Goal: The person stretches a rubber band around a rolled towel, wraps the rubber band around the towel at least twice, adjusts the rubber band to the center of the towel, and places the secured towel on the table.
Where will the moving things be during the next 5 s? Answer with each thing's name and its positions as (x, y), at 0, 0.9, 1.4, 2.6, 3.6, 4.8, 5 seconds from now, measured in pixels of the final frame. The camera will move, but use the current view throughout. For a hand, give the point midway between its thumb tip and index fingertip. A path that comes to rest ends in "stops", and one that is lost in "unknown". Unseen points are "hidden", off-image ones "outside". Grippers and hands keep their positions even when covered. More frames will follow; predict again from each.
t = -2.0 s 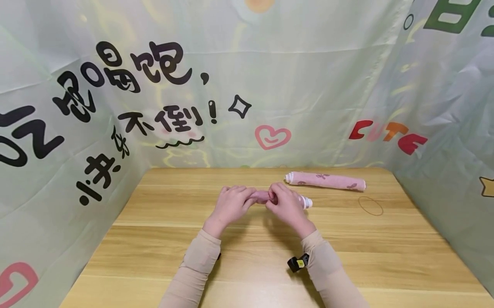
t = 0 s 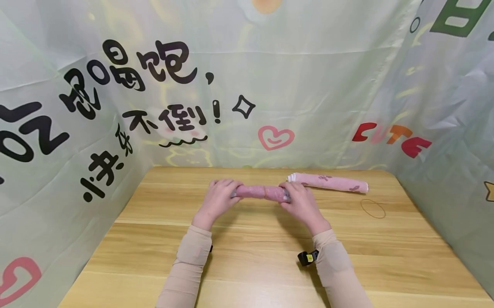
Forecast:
dark pink rolled towel with white flowers: (259, 192) (253, 178) (248, 173) (240, 172) (241, 179) stops
thin tan rubber band: (265, 192) (257, 179) (251, 173) (242, 172) (243, 179) stops
left hand: (247, 192) (237, 177) (232, 172) (227, 172) (229, 179) (233, 172) (235, 173)
right hand: (284, 195) (278, 182) (272, 177) (260, 174) (262, 179) (259, 176) (262, 180)

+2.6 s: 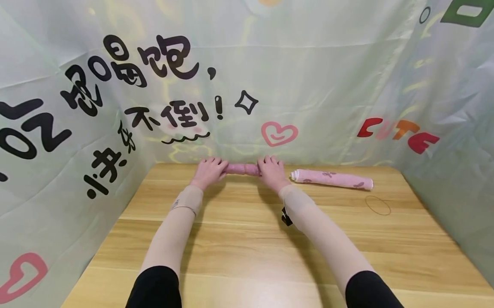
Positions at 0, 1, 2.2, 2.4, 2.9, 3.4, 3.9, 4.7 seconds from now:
left hand: (230, 169) (232, 176) (236, 169) (237, 170) (241, 173) (249, 181) (258, 184) (281, 188)
right hand: (263, 171) (265, 176) (262, 173) (265, 177) (277, 187) (299, 193) (336, 193) (371, 190)

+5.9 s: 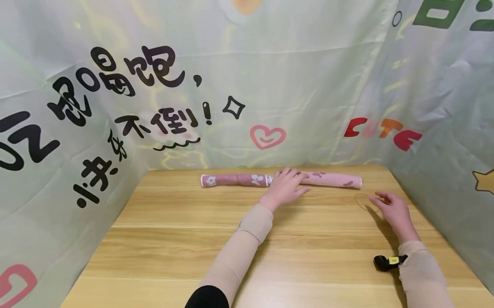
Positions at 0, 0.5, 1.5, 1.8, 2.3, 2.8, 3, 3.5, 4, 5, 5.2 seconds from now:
light pink rolled towel: (322, 179) (322, 179) (322, 180) (322, 179) (323, 182) (323, 185) (324, 185) (323, 187) (321, 185) (315, 192) (313, 192)
left hand: (315, 183) (319, 183) (332, 179) (338, 181) (340, 185) (340, 187) (340, 187) (341, 183) (347, 183) (336, 191) (334, 190)
right hand: (379, 195) (381, 200) (380, 203) (379, 204) (378, 210) (381, 211) (381, 211) (382, 210) (381, 210) (383, 206) (382, 205)

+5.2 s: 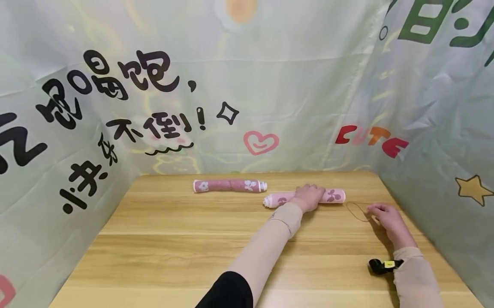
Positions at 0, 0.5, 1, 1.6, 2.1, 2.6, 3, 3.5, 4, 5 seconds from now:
light pink rolled towel: (306, 198) (299, 194) (289, 194) (274, 196) (264, 195) (261, 195) (261, 195) (262, 194) (265, 196) (272, 206)
thin tan rubber band: (357, 211) (353, 209) (349, 203) (345, 200) (340, 199) (334, 200) (324, 203) (311, 206) (309, 199) (304, 197)
left hand: (326, 195) (319, 190) (307, 186) (290, 187) (280, 186) (278, 185) (277, 184) (278, 183) (283, 187) (296, 204)
right hand: (372, 210) (367, 201) (362, 197) (358, 196) (349, 193) (340, 194) (332, 193) (305, 192) (306, 184) (302, 194)

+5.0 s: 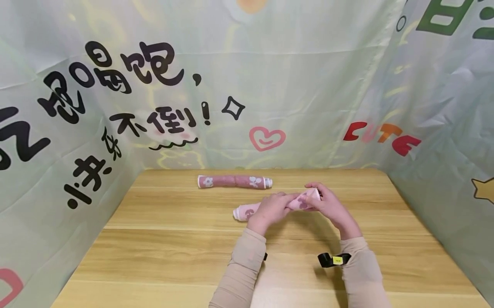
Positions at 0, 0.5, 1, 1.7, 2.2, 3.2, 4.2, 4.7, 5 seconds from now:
light pink rolled towel: (278, 204) (279, 205) (280, 204) (280, 203) (278, 203) (263, 195) stops
thin tan rubber band: (310, 195) (308, 196) (308, 195) (305, 195) (301, 199) (282, 189) (277, 197) (281, 196) (288, 188)
left hand: (302, 202) (305, 202) (308, 197) (308, 193) (304, 192) (284, 174) (277, 172) stops
right hand: (309, 193) (309, 199) (309, 198) (306, 199) (298, 202) (314, 196) (282, 214) (309, 205) (312, 190)

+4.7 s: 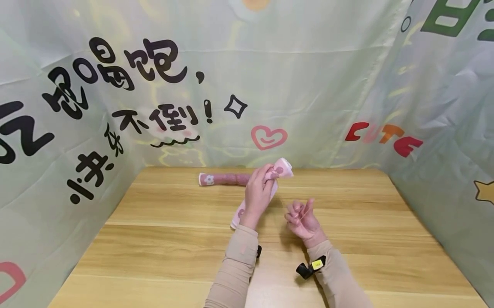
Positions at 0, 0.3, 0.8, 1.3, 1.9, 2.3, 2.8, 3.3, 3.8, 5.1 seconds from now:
light pink rolled towel: (261, 193) (261, 192) (263, 191) (261, 190) (263, 198) (265, 202) (263, 203) (263, 203) (264, 204) (264, 193)
thin tan rubber band: (283, 195) (289, 187) (285, 184) (283, 183) (288, 189) (288, 197) (288, 197) (288, 197) (290, 195) (265, 172)
left hand: (277, 170) (276, 169) (281, 172) (279, 173) (290, 188) (293, 197) (288, 196) (288, 196) (290, 193) (263, 169)
right hand: (310, 204) (314, 189) (312, 186) (307, 182) (302, 181) (295, 191) (290, 199) (292, 199) (296, 196) (296, 188)

